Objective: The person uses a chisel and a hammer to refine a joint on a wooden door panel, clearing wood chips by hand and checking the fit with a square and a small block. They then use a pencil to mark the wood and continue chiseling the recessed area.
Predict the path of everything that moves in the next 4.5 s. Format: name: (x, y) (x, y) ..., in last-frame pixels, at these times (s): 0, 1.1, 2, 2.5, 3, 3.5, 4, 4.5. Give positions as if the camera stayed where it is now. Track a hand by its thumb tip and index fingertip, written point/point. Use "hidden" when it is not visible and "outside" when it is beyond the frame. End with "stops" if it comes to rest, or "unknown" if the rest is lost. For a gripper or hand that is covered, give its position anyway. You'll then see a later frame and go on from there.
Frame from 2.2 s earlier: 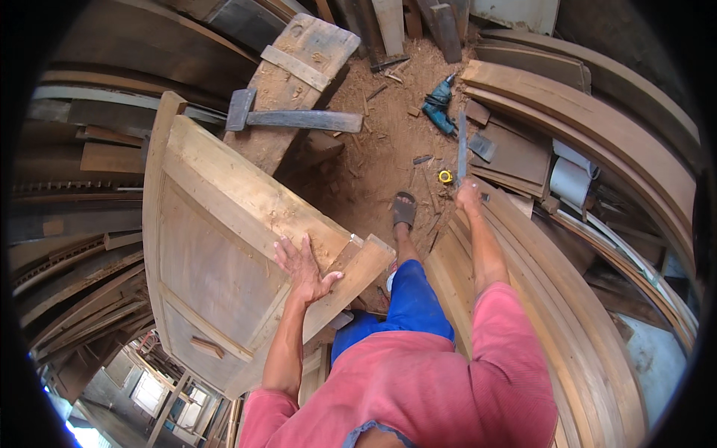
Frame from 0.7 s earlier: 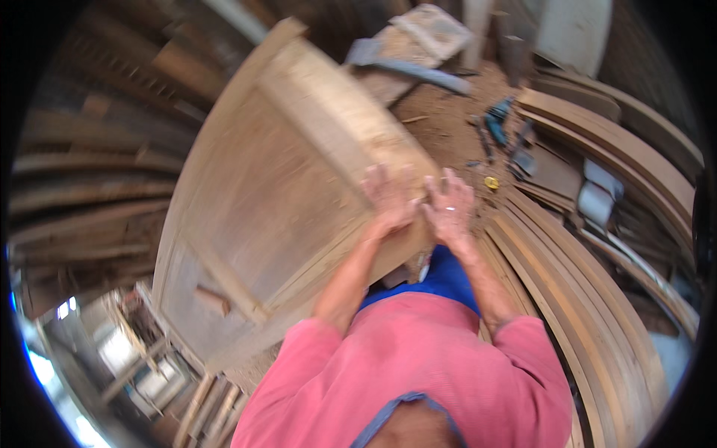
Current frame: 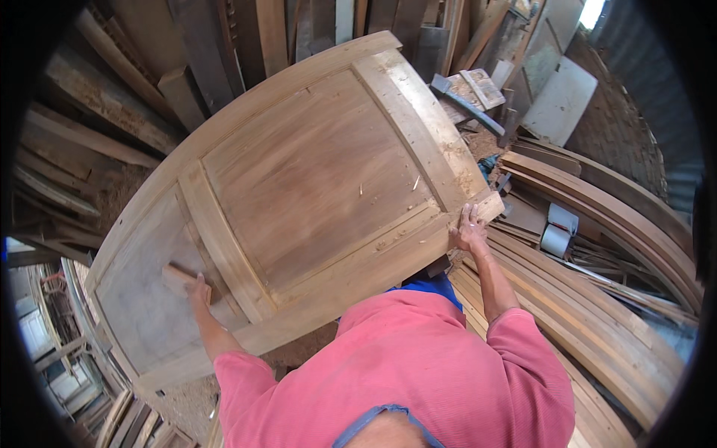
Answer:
small wooden block: (183, 281) (480, 265) (490, 241) (493, 231) stops
left hand: (204, 274)/(187, 281) (448, 226)/(443, 190) (434, 199)/(434, 171) (435, 196)/(432, 169) (494, 217)/(487, 222) (445, 225)/(440, 233) (470, 228)/(467, 233) (477, 237)/(474, 242)
right hand: (454, 230)/(471, 206) (486, 269)/(482, 268) (519, 254)/(524, 246) (538, 251)/(533, 234) (493, 255)/(515, 219) (437, 273)/(455, 235) (503, 296)/(507, 237) (457, 275)/(497, 240)

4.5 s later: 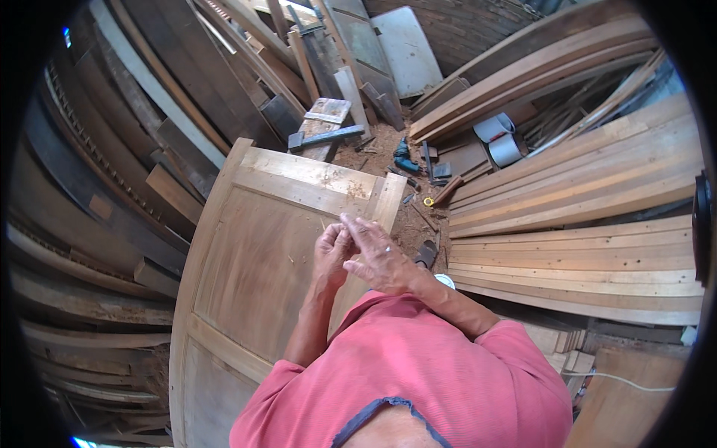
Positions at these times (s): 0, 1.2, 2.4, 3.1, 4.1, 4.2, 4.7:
left hand: (345, 226)/(351, 231) (385, 232)/(381, 241) (347, 217)/(364, 201) (317, 208)/(353, 194) (342, 214)/(388, 220) (334, 210)/(391, 218) (326, 211)/(385, 207)
right hand: (349, 264)/(349, 217) (462, 221)/(456, 218) (390, 235)/(392, 229) (393, 245)/(399, 241) (392, 225)/(394, 220) (392, 225)/(396, 220) (402, 231)/(406, 227)

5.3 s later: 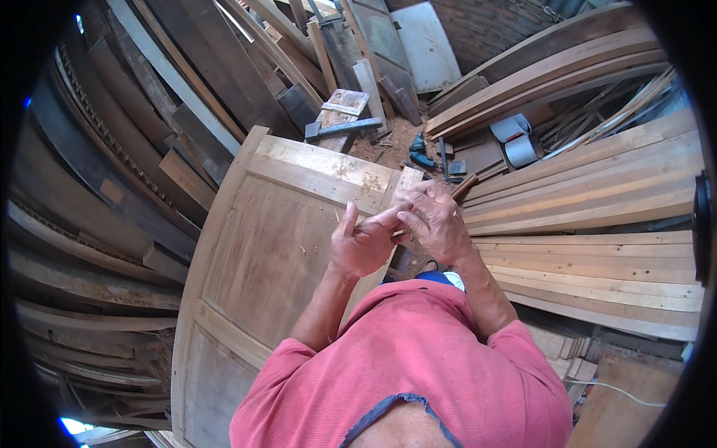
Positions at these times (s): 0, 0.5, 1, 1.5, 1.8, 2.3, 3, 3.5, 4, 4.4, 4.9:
left hand: (350, 200)/(410, 200) (350, 206)/(402, 202) (376, 231)/(404, 212) (383, 217)/(378, 207) (385, 213)/(386, 202) (381, 218)/(379, 218) (389, 229)/(391, 225) (374, 216)/(372, 217) (410, 236)/(409, 228) (400, 231)/(402, 230) (407, 229)/(408, 221)
right hand: (408, 210)/(410, 203) (391, 219)/(390, 219) (385, 225)/(383, 233) (460, 185)/(414, 173) (456, 188)/(402, 183) (440, 206)/(400, 192) (443, 204)/(403, 194) (441, 214)/(402, 196) (433, 223)/(393, 199) (425, 224)/(383, 208) (426, 216)/(379, 214)

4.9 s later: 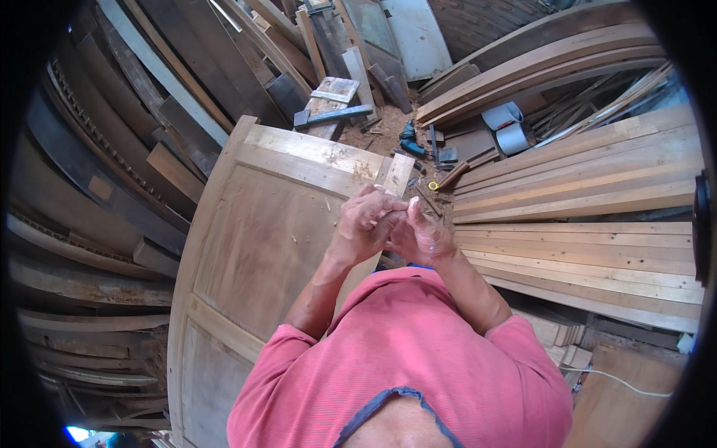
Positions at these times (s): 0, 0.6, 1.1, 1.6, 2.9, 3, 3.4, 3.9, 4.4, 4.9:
left hand: (401, 215)/(402, 206) (386, 201)/(384, 199) (382, 192)/(380, 192) (409, 215)/(402, 206) (388, 200)/(381, 204) (398, 216)/(389, 216) (422, 219)/(420, 212) (402, 206)/(396, 209) (402, 194)/(398, 178) (394, 195)/(392, 194)
right hand: (420, 201)/(371, 200) (407, 200)/(368, 212) (408, 212)/(362, 208) (425, 162)/(406, 164) (438, 151)/(410, 148) (449, 147)/(418, 143) (459, 151)/(430, 144) (480, 153)/(437, 137) (472, 177)/(438, 139) (454, 190)/(436, 150)

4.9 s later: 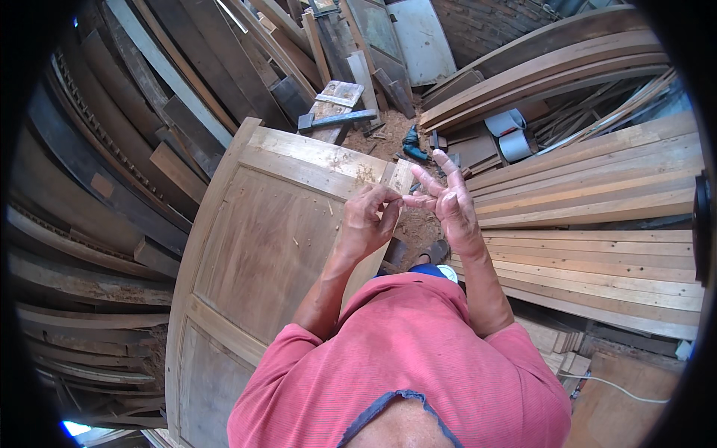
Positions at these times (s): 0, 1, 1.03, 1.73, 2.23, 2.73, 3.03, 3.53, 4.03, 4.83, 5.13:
left hand: (397, 201)/(395, 200) (398, 203)/(397, 199) (399, 204)/(397, 199) (399, 211)/(395, 211) (401, 199)/(395, 187) (383, 188)/(381, 182) (385, 220)/(382, 215) (355, 242)/(346, 239) (276, 292)/(262, 300) (267, 306)/(251, 316) (267, 306)/(252, 317)
right hand: (457, 198)/(439, 157) (449, 212)/(430, 155) (449, 212)/(431, 154) (488, 183)/(442, 147) (478, 174)/(431, 162) (466, 185)/(420, 163) (416, 203)/(395, 185) (369, 199)/(349, 203) (362, 202)/(359, 206) (340, 215)/(343, 204) (343, 216)/(346, 201)

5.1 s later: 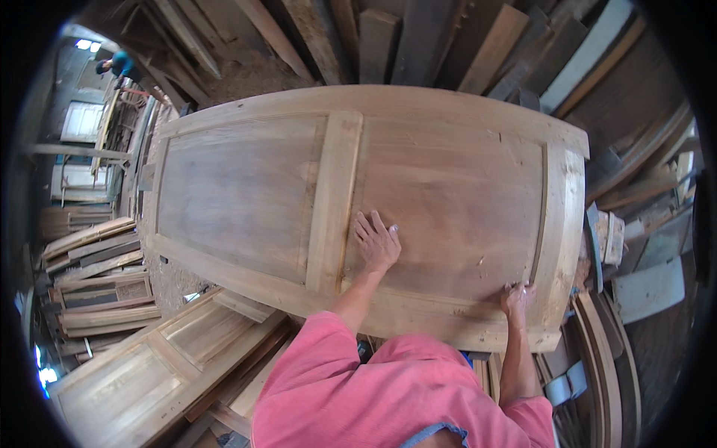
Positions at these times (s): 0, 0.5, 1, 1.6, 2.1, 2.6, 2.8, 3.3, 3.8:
left hand: (392, 228)/(371, 213) (400, 225)/(377, 210) (404, 225)/(378, 211) (401, 227)/(378, 211) (394, 220)/(370, 205) (407, 228)/(389, 207) (445, 268)/(442, 240) (497, 336)/(505, 323) (486, 367)/(487, 362)
right hand: (508, 286)/(522, 284) (508, 297)/(515, 296) (497, 300)/(519, 295) (494, 303)/(513, 303) (481, 302)/(493, 304) (483, 358)/(482, 356) (480, 362)/(480, 361) (488, 362)/(503, 355) (468, 355)/(487, 346)

